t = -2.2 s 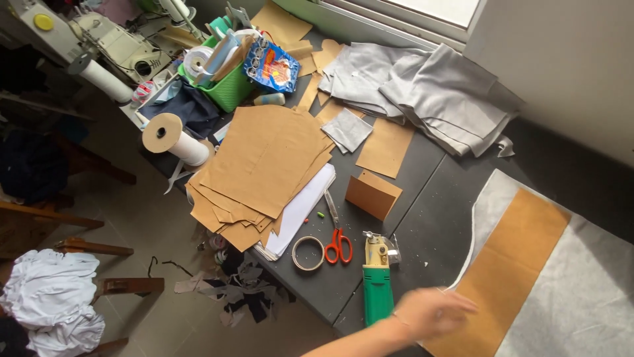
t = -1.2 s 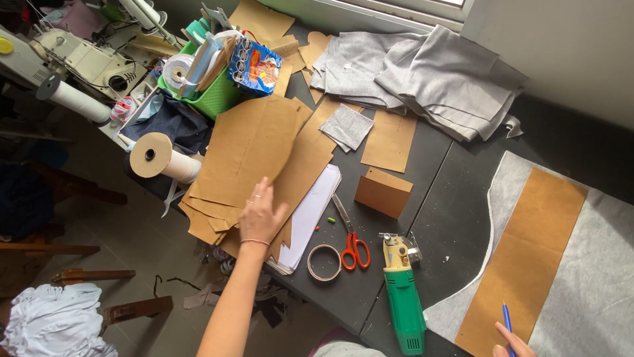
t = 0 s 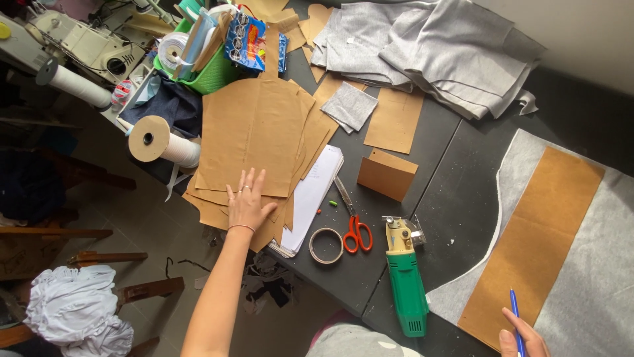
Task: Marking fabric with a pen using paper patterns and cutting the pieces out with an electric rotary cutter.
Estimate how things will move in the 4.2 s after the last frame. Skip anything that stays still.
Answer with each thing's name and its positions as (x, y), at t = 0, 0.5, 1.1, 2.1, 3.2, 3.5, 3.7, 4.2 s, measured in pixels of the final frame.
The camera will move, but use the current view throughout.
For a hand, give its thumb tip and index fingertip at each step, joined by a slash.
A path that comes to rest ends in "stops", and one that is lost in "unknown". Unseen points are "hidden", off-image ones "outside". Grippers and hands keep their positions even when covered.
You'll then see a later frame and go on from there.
blue pen: (516, 319) (510, 311) (506, 305) (502, 312) (488, 308) (489, 307) (488, 313) (492, 312)
sleeve-shaped brown paper pattern: (251, 139) (239, 124) (216, 131) (229, 134) (189, 117) (176, 115) (198, 121) (194, 115)
stack of brown paper patterns: (267, 169) (268, 156) (268, 156) (265, 147) (209, 101) (200, 113) (226, 119) (222, 121)
left hand: (275, 202)/(263, 172) (234, 161)/(243, 162) (238, 190)/(222, 163) (228, 183)/(237, 171) (190, 168)/(195, 153) (195, 167)/(189, 155) (209, 169)/(203, 161) (198, 165)/(198, 158)
right hand: (505, 332)/(506, 311) (500, 323)/(500, 303) (496, 318)/(496, 298) (489, 320)/(489, 300) (474, 310)/(475, 292) stops

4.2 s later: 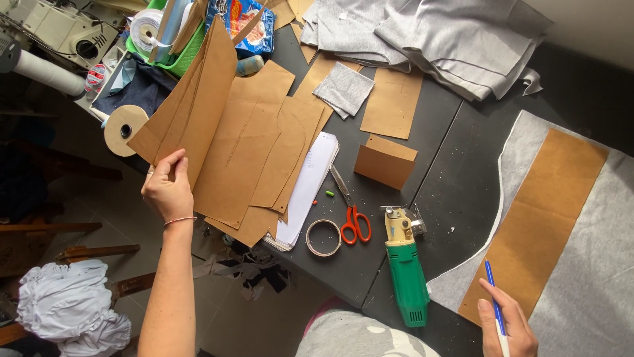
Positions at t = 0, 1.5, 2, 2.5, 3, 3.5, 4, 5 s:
blue pen: (497, 307) outside outside outside (351, 294) (289, 232) (245, 189) (243, 171)
small folded brown paper pattern: (385, 163) (459, 314) outside hidden hidden hidden hidden hidden
sleeve-shaped brown paper pattern: (173, 104) (206, 115) (216, 115) (226, 115) (210, 114) (211, 130) (222, 144) (225, 143)
stack of brown paper patterns: (203, 114) (232, 148) (243, 154) (254, 161) (225, 150) (221, 148) (240, 148) (244, 149)
left hand: (182, 160)/(182, 152) (208, 183)/(213, 172) unknown
right hand: (482, 303)/(483, 285) outside outside unknown

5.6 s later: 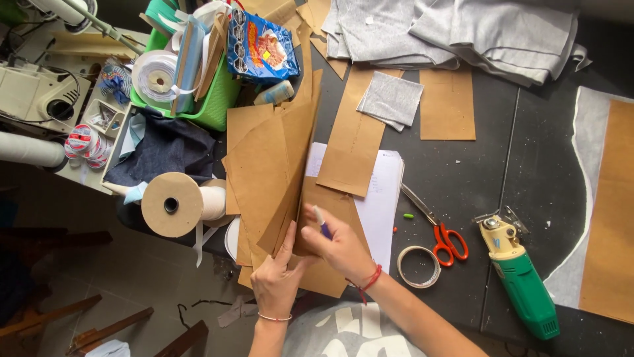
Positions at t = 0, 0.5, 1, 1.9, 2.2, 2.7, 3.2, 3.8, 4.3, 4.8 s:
blue pen: (324, 227) (361, 212) (405, 233) (454, 245) (470, 248) outside outside outside outside outside
long folded rectangular paper pattern: (611, 218) (611, 218) (611, 218) (611, 218) (611, 218) (605, 216) outside outside outside outside
sleeve-shaped brown paper pattern: (263, 174) (257, 167) (287, 173) (356, 214) (350, 212) (360, 212) stops
stack of brown paper patterns: (287, 174) (277, 167) (324, 205) (286, 162) stops
left hand: (317, 257)/(292, 228) (289, 243)/(285, 227) (272, 252)/(275, 234) (351, 288)/(374, 299) (391, 299)/(402, 301) (592, 316)/(612, 321) outside outside outside outside
right hand: (310, 227)/(309, 206) (344, 207)/(329, 208) (386, 213)/(381, 208) (432, 207)/(407, 213) (452, 231)/(449, 220) (611, 299)/outside outside outside outside outside

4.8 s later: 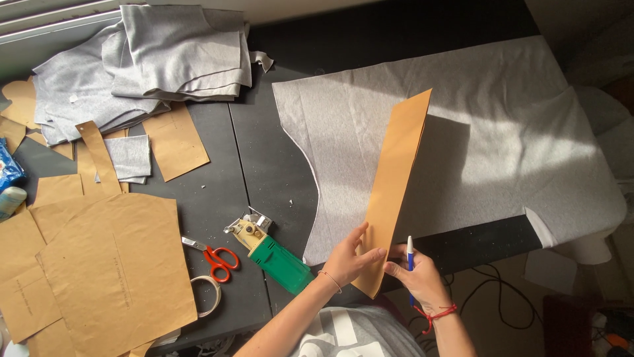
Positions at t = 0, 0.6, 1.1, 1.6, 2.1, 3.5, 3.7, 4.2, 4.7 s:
blue pen: (410, 267) (408, 270) (436, 270) (426, 263) outside (308, 270) (223, 254) (235, 218) (235, 218)
green electric rotary cutter: (270, 255) (270, 255) (270, 255) (270, 255) (270, 255) (270, 255) (276, 250) (354, 267) (395, 308)
long folded rectangular paper pattern: (394, 188) (394, 188) (391, 194) (403, 200) (555, 350) hidden hidden hidden hidden
left hand: (384, 252)/(365, 223) (384, 254)/(370, 226) (331, 234)/(342, 217) (375, 283)/(379, 263) (437, 346)/(450, 337) (307, 303)/(313, 291) (222, 286)/(211, 261) (231, 271)/(232, 254) (340, 258)/(333, 256)
right hand: (382, 263)/(384, 254) (386, 258)/(383, 253) (419, 262)/(416, 253) (408, 258)/(412, 263) outside (335, 313)/(342, 280) (273, 282)/(287, 245) (349, 288)/(344, 267) (381, 323)/(396, 311)

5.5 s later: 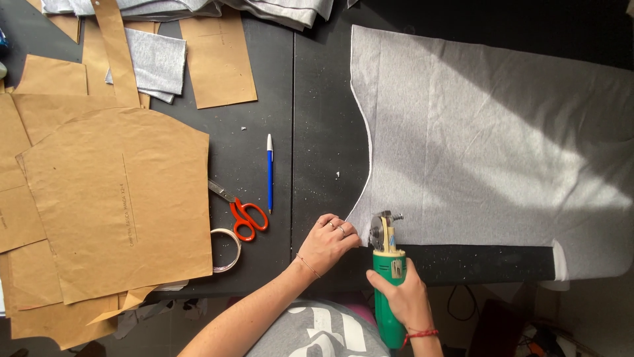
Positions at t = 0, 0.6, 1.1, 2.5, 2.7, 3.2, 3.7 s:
green electric rotary cutter: (389, 276) (387, 218) (390, 167) (455, 254) (451, 303) (446, 286) (447, 226)
narrow curved gray fabric scrap: hidden (356, 175) (354, 154) (329, 181) stops
left hand: (353, 234)/(354, 241) (334, 236)/(343, 242) (331, 243)/(341, 246) (374, 241)/(378, 243) (401, 242)/(409, 237) (404, 247)/(410, 248) (397, 246)/(407, 248)
right hand: (370, 273)/(385, 271) (366, 212)/(376, 213) (370, 162)/(380, 171) (443, 271)/(450, 260) (442, 316)/(445, 306) (434, 289)/(440, 283) (433, 224)/(437, 224)

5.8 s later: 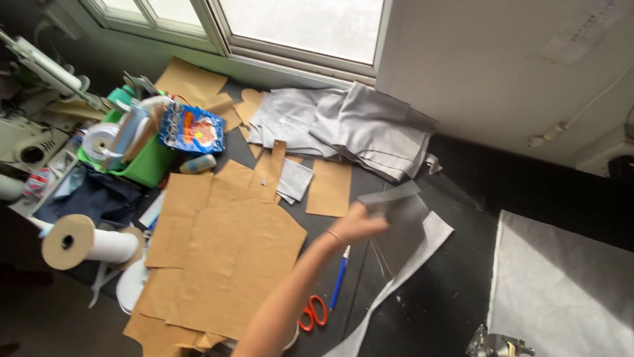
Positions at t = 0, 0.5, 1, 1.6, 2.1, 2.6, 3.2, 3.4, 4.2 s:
blue pen: (340, 279) (340, 279) (340, 279) (340, 279) (340, 279) (332, 270) (345, 281) (363, 280) (332, 322)
green electric rotary cutter: hidden hidden (439, 351) (416, 330) (387, 307) (389, 320) stops
sleeve-shaped brown paper pattern: (233, 263) (233, 263) (233, 263) (233, 263) (233, 263) (247, 262) (263, 251) (289, 248) (292, 237)
stack of brown paper patterns: (178, 243) (178, 243) (178, 243) (178, 243) (178, 243) (178, 243) (178, 243) (178, 243) (184, 273)
narrow curved gray fabric scrap: (388, 290) (388, 290) (393, 290) outside hidden hidden hidden hidden hidden
rectangular gray fabric piece: (394, 223) (287, 115) stops
left hand: (388, 226)/(390, 208) (325, 158)/(322, 144) (376, 330)/(367, 323) outside outside (187, 312)/(183, 313) (213, 322)/(212, 290) (188, 322)/(194, 308) (175, 322)/(183, 306)

